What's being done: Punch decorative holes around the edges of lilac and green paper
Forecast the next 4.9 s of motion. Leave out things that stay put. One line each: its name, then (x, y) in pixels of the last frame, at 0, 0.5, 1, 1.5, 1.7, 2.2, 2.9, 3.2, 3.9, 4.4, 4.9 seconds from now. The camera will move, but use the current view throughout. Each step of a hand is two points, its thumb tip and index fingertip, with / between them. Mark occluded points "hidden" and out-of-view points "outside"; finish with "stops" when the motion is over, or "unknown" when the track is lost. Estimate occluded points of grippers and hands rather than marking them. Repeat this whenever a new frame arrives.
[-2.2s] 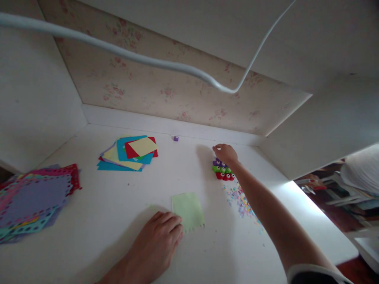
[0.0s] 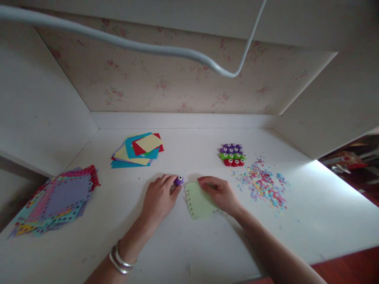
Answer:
purple craft punch: (179, 181) (179, 182) (181, 182) (181, 183) (181, 183) (181, 184) (183, 187) stops
left hand: (178, 185)/(179, 178) (177, 185)/(179, 179) (180, 186)/(181, 180) (181, 187)/(181, 181) (181, 187)/(181, 180) (181, 188)/(182, 181) (183, 190)/(184, 184) stops
right hand: (202, 184)/(198, 184) (205, 184)/(200, 185) (204, 186)/(199, 187) (203, 186)/(198, 188) (203, 187)/(198, 188) (202, 187)/(198, 188) (201, 187)/(195, 187) (201, 195)/(195, 183) (199, 198)/(192, 190) stops

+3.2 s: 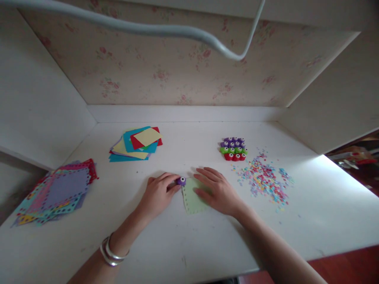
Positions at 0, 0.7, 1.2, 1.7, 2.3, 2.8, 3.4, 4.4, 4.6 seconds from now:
purple craft punch: (181, 181) (181, 181) (181, 182) (181, 182) (184, 184) (179, 184) (166, 180) (223, 136) (222, 138)
left hand: (180, 185)/(181, 179) (180, 186)/(181, 178) (180, 186)/(182, 178) (180, 186)/(181, 178) (184, 176)/(182, 183) (179, 176)/(177, 183) (166, 184)/(166, 172) (184, 206)/(189, 204) (181, 203)/(185, 201)
right hand: (199, 189)/(193, 178) (196, 193)/(190, 184) (196, 193)/(190, 184) (195, 193)/(190, 184) (196, 193)/(190, 184) (196, 194)/(191, 185) (196, 190)/(190, 180) (223, 135)/(224, 134) (222, 137)/(223, 137)

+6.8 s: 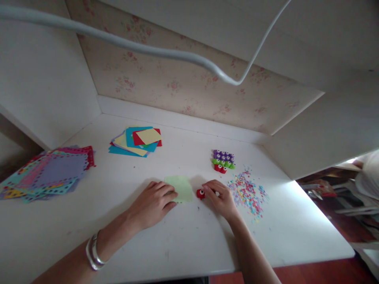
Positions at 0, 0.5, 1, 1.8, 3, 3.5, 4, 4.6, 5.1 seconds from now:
light green paper square: (179, 189) (167, 167) (167, 167) (178, 189) (186, 193) stops
purple craft punch: (216, 152) (216, 152) (216, 152) (216, 152) (216, 152) (219, 150) (208, 146) (182, 131) (180, 130)
red craft punch: (201, 193) (203, 189) (203, 186) (200, 191) (219, 165) (219, 167) (209, 163) (182, 146) (179, 143)
cluster of purple, green and red craft punches: (223, 161) (223, 161) (223, 161) (223, 161) (223, 161) (224, 161) (214, 156) (187, 140) (186, 137)
left hand: (175, 203)/(179, 198) (170, 196)/(177, 193) (168, 189)/(170, 186) (171, 197)/(172, 185) (198, 180)/(198, 168) (226, 172)/(215, 153) (217, 165)/(206, 149) (189, 148)/(179, 134) (177, 149)/(173, 137)
right hand: (205, 189)/(201, 190) (205, 189)/(204, 186) (207, 188)/(204, 183) (202, 191)/(198, 187) (239, 171)/(237, 163) unknown

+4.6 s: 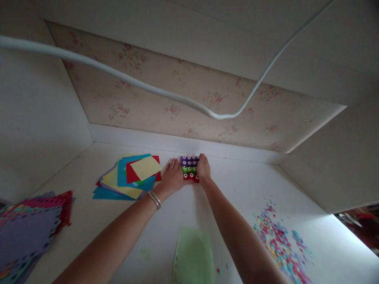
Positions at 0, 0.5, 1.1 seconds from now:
left hand: (193, 180)/(181, 162) (179, 185)/(174, 167) (125, 242)/(129, 236)
right hand: (203, 154)/(198, 155) (208, 165)/(204, 162) (220, 246)/(228, 275)

